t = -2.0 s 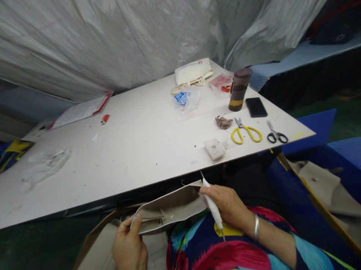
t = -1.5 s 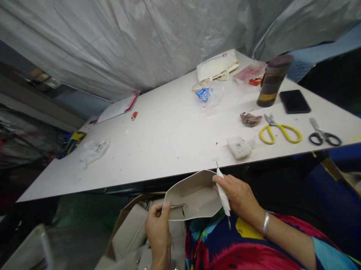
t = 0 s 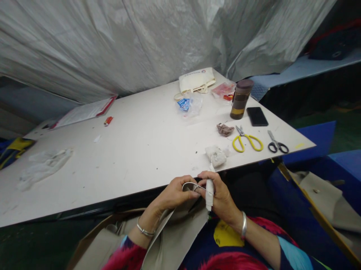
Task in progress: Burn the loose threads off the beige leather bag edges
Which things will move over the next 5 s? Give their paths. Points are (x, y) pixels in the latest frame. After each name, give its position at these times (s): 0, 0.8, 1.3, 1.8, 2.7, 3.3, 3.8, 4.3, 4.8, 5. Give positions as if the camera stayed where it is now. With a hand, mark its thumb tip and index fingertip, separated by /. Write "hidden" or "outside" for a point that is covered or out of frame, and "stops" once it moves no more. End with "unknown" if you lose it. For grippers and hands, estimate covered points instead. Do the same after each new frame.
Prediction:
beige leather bag: (179, 231) (200, 218) (210, 211) (211, 212) (215, 215) (221, 218) (206, 208) (203, 208) stops
white-wrapped tool with metal tips: (209, 194) (254, 164) (246, 158) (241, 156) (241, 171) (231, 169) (245, 154) (235, 152) (242, 159) (236, 166)
left hand: (199, 195)/(199, 190) (209, 183)/(205, 182) (215, 187)/(213, 188) (216, 186)/(213, 187) (222, 189)/(218, 190) (223, 195)/(222, 196) (210, 179)/(205, 182) stops
right hand: (199, 189)/(201, 178) (239, 157)/(236, 158) (230, 155)/(230, 156) (225, 155)/(227, 155) (224, 173)/(225, 178) (221, 173)/(227, 181) (230, 151)/(230, 155) (222, 151)/(224, 155) (224, 154)/(226, 158) (223, 163)/(222, 170)

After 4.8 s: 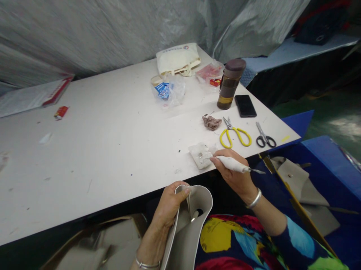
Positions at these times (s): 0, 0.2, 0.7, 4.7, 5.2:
white-wrapped tool with metal tips: (232, 164) (225, 173) (219, 176) hidden hidden
right hand: (211, 160)/(213, 162) (210, 171)/(209, 177) (203, 178)/(203, 182) unknown

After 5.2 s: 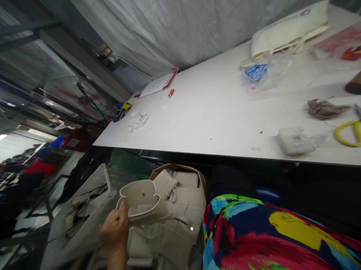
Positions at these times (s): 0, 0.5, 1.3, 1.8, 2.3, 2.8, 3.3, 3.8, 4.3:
beige leather bag: (140, 202) (214, 196) (264, 198) (267, 199) (276, 193) (284, 195) (277, 191) (273, 193) (274, 195)
white-wrapped tool with metal tips: hidden (308, 197) (297, 190) (305, 187) (329, 185) outside outside (336, 140) (343, 165)
left hand: (124, 206)/(122, 222) (180, 171)/(175, 187) (231, 165)/(219, 184) (274, 175)/(281, 167) (287, 175)/(280, 174) (295, 177)/(287, 181) (289, 175)/(284, 179) (287, 177)/(282, 179) (292, 181)/(286, 182)

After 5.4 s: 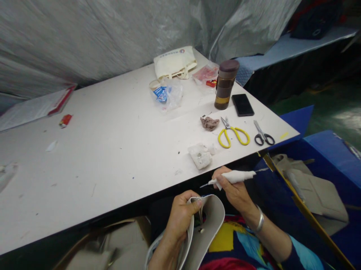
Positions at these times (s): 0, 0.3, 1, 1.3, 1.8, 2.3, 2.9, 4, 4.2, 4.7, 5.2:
beige leather bag: (200, 232) (189, 229) (188, 230) (190, 230) (192, 231) (192, 234) (197, 242) (194, 253) (195, 254) (196, 245) (187, 238)
white-wrapped tool with metal tips: (235, 177) (233, 159) (217, 158) (218, 171) (213, 175) (219, 217) (229, 211) (212, 211) (215, 212) (237, 181) (232, 159)
left hand: (206, 201)/(201, 205) (193, 194)/(189, 197) (191, 195)/(188, 196) (193, 195)/(190, 196) (194, 196)/(191, 197) (193, 197)/(189, 197) (197, 201)/(193, 203) (202, 216)/(195, 208) (202, 216)/(198, 208) (201, 208)/(199, 208) (190, 198)/(187, 200)
right hand: (217, 175)/(215, 181) (216, 156)/(216, 159) (203, 158)/(208, 160) (204, 172)/(206, 179) (197, 181)/(200, 185) (198, 215)/(199, 208) (209, 202)/(200, 189) (197, 213)/(196, 207) (198, 212)/(199, 207) (218, 178)/(212, 166) (216, 158)/(216, 158)

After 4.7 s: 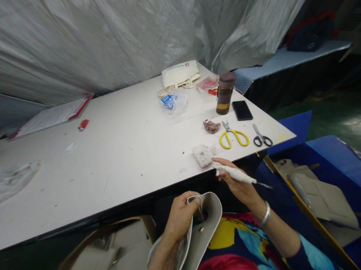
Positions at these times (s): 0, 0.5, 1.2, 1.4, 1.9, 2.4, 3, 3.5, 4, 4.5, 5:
beige leather bag: (199, 231) (190, 224) (190, 223) (191, 224) (193, 227) (193, 227) (195, 228) (194, 229) (193, 229) (194, 207) (196, 200)
white-wrapped tool with metal tips: (235, 174) (231, 156) (218, 157) (228, 161) (218, 176) (215, 174) (212, 174) (217, 187) (238, 193) (242, 167) (223, 154)
left hand: (203, 198)/(201, 200) (193, 190)/(190, 193) (194, 190)/(191, 193) (193, 191)/(190, 194) (195, 194)/(192, 195) (195, 194)/(193, 195) (196, 194)/(194, 196) (194, 194)/(191, 196) (192, 194)/(190, 195) (190, 189)/(188, 194) (195, 187)/(192, 194)
right hand: (218, 171)/(214, 162) (217, 154)/(217, 156) (206, 157)/(210, 158) (211, 161)/(212, 165) (202, 179)/(203, 183) (201, 179)/(203, 183) (198, 180)/(200, 184) (199, 195)/(200, 195) (217, 186)/(209, 180) (227, 157)/(231, 152) (213, 151)/(216, 144)

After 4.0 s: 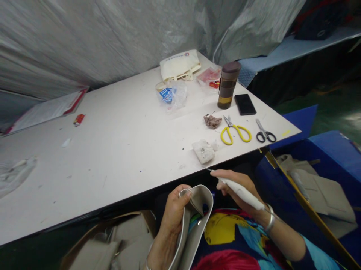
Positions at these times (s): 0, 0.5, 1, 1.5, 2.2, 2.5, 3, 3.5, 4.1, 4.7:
beige leather bag: (193, 227) (194, 205) (196, 198) (196, 192) (197, 195) stops
white-wrapped tool with metal tips: (241, 193) (245, 164) (224, 150) (225, 154) (224, 163) stops
left hand: (193, 192)/(190, 193) (190, 187)/(188, 191) (195, 184)/(192, 192) stops
right hand: (219, 185)/(210, 178) (229, 155)/(233, 149) (214, 147)/(217, 140) (219, 152)/(216, 145) (225, 155)/(213, 155) stops

